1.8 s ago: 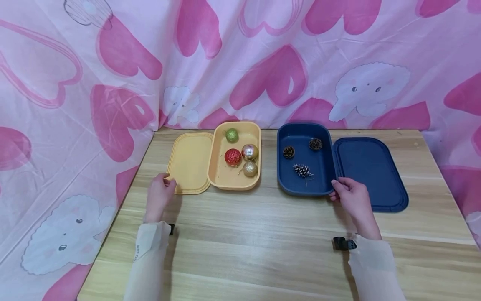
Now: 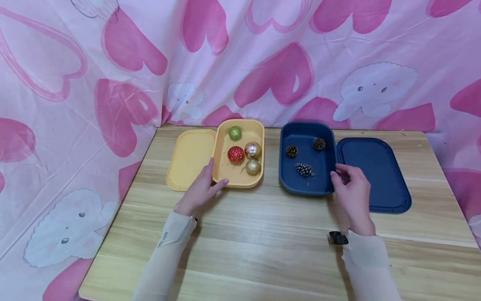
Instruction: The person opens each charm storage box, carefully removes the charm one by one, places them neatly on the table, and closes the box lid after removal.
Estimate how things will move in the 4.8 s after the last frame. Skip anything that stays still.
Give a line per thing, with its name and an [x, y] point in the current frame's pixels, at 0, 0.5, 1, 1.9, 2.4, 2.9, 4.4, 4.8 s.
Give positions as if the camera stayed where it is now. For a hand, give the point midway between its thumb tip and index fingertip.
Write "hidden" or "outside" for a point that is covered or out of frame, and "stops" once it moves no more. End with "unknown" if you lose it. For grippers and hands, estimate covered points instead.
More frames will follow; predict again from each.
white-tipped pine cone: [304, 169] [304, 169] [304, 169] [302, 168] [303, 169] [304, 169] [308, 156] [302, 156]
right hand: [338, 169] [317, 166] [309, 166] [307, 169] [307, 169] [308, 170] [312, 157] [305, 158]

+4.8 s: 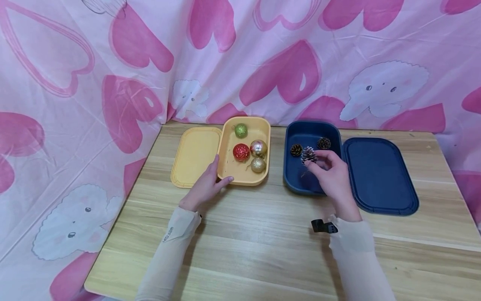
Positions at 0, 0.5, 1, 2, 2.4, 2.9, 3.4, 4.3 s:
white-tipped pine cone: [308, 156] [292, 162] [279, 172] [259, 191] [256, 195] [253, 198] [249, 199] [246, 199]
right hand: [311, 157] [295, 164] [280, 173] [261, 195] [258, 198] [255, 200] [251, 201] [246, 200]

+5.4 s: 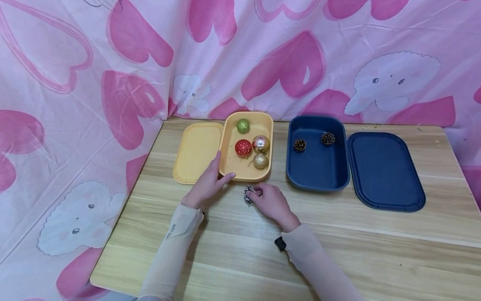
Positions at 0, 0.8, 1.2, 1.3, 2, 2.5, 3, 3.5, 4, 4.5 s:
right hand: [250, 192] [252, 190] [254, 191] [254, 190] [262, 182] [283, 166] [298, 156] [302, 150] [300, 147] [301, 146]

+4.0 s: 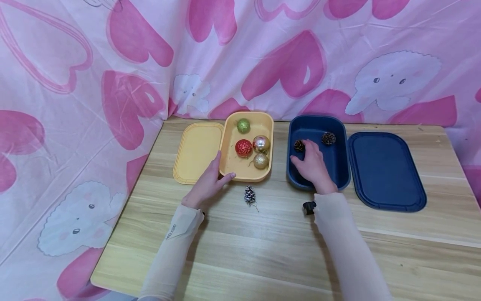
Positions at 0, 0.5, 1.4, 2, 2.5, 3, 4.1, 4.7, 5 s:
brown pine cone: [299, 145] [299, 146] [296, 152] [297, 157] [297, 159] [298, 161] [303, 159] [303, 151] [304, 148]
right hand: [300, 147] [301, 146] [300, 149] [298, 156] [297, 159] [297, 162] [301, 158] [302, 149] [303, 144]

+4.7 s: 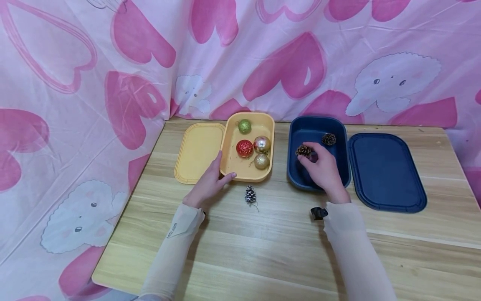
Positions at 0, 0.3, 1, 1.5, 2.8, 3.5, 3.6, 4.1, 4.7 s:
brown pine cone: [304, 151] [304, 148] [304, 147] [303, 152] [284, 168] [275, 180] [275, 180] [274, 183] [272, 190]
right hand: [303, 149] [303, 144] [305, 144] [303, 148] [285, 167] [274, 180] [274, 180] [274, 183] [272, 190]

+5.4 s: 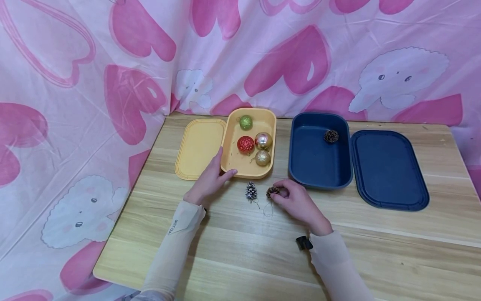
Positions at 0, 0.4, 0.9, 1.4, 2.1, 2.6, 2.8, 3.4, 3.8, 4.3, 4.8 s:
right hand: [273, 192] [274, 194] [274, 196] [274, 191] [273, 193] [273, 194] [274, 193] [276, 190] [289, 176] [312, 157] [323, 146]

